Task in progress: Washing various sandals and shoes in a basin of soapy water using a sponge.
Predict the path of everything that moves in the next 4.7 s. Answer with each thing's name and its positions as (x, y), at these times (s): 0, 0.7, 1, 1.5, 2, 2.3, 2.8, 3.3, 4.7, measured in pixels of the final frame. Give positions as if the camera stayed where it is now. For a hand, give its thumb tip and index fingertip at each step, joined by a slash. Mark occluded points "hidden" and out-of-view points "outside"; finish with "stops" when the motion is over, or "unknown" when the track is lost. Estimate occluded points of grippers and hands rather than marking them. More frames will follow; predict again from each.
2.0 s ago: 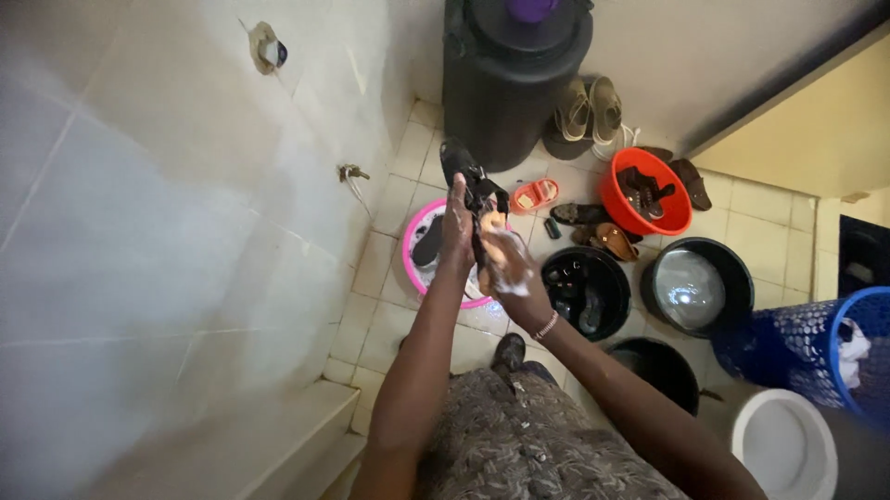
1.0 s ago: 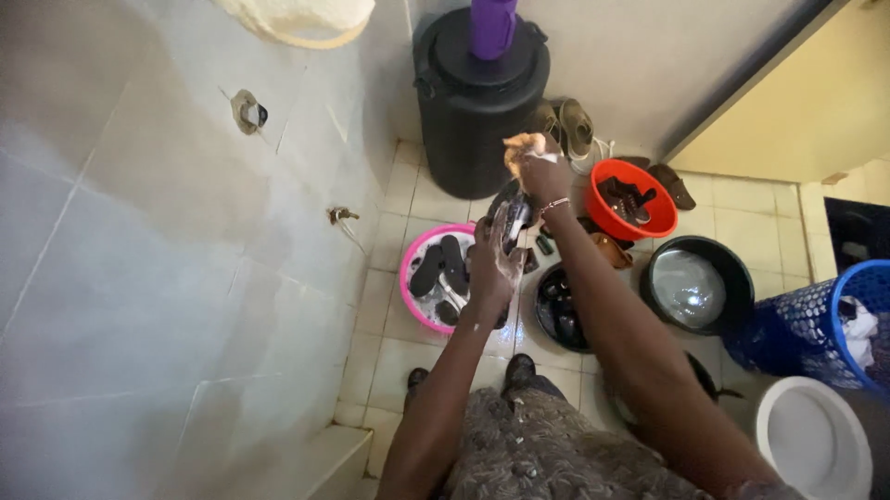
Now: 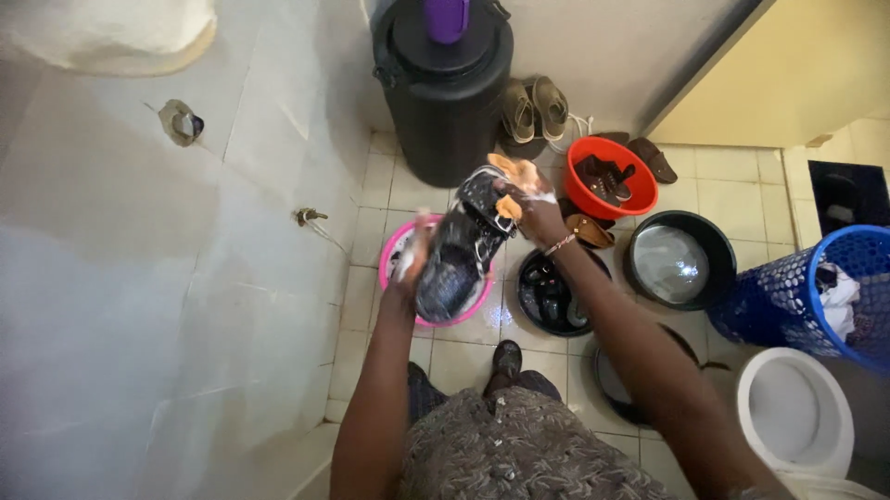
black double-buckle sandal: (463, 247) (379, 199) (397, 201) (407, 207) (414, 212) (403, 219) (399, 224) stops
orange soapy washing cloth: (515, 181) (472, 247) (477, 278) (454, 250) (441, 249) (431, 256) (428, 239) (421, 246) (406, 239)
left hand: (426, 235)/(450, 204) (365, 213)/(385, 191) (376, 211)/(396, 193) (384, 206)/(402, 193) (398, 219)/(419, 210) (378, 218)/(409, 209) (377, 220)/(410, 202) (382, 216)/(423, 214) (363, 224)/(402, 214)
right hand: (498, 193)/(500, 172) (463, 261)/(463, 230) (466, 274)/(458, 252) (445, 264)/(438, 236) (435, 264)/(418, 257) (426, 279)/(410, 273) (451, 256)/(446, 241) (437, 290)/(417, 283) (409, 310)/(390, 259)

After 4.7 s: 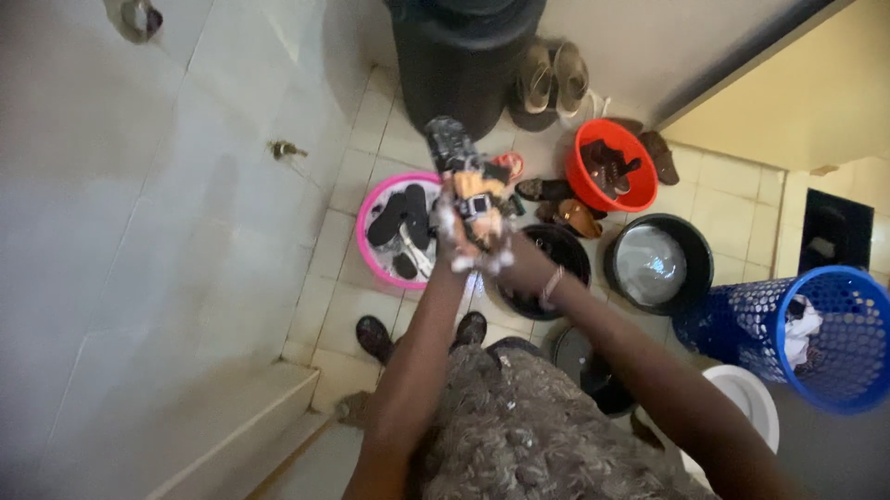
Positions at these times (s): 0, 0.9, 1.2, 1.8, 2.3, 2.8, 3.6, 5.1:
black double-buckle sandal: (464, 178) (451, 170) (443, 172) (466, 174) (497, 193) (530, 205) (528, 208) (497, 173)
orange soapy washing cloth: (477, 201) (466, 192) (466, 212) (510, 215) (500, 173) (543, 144) (563, 149) (509, 199)
left hand: (431, 170)/(473, 172) (429, 165)/(459, 162) (418, 166)/(451, 161) (445, 179)/(472, 172) (508, 215)/(499, 191) (540, 218)/(526, 187) (499, 227)/(511, 182) (481, 171)/(502, 168)
right hand: (457, 275)/(454, 217) (454, 251)/(443, 246) (470, 242)/(464, 227) (547, 214)/(557, 187) (486, 190)/(480, 173) (533, 145)/(549, 128) (551, 176)/(559, 148) (510, 205)/(510, 186)

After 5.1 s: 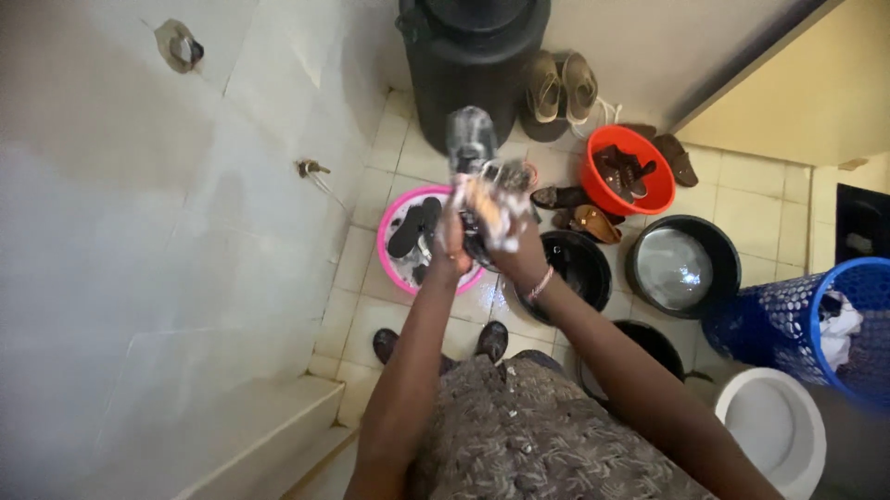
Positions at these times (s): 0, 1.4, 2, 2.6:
black double-buckle sandal: (474, 181) (441, 182) (430, 160) (488, 217)
orange soapy washing cloth: (487, 204) (503, 206) (479, 246) (479, 152)
left hand: (457, 180)/(480, 175) (431, 191)/(442, 193) (450, 193)/(418, 168) (498, 250)/(476, 210)
right hand: (489, 211)/(486, 192) (494, 221)/(507, 210) (482, 239)/(482, 223) (482, 176)/(491, 162)

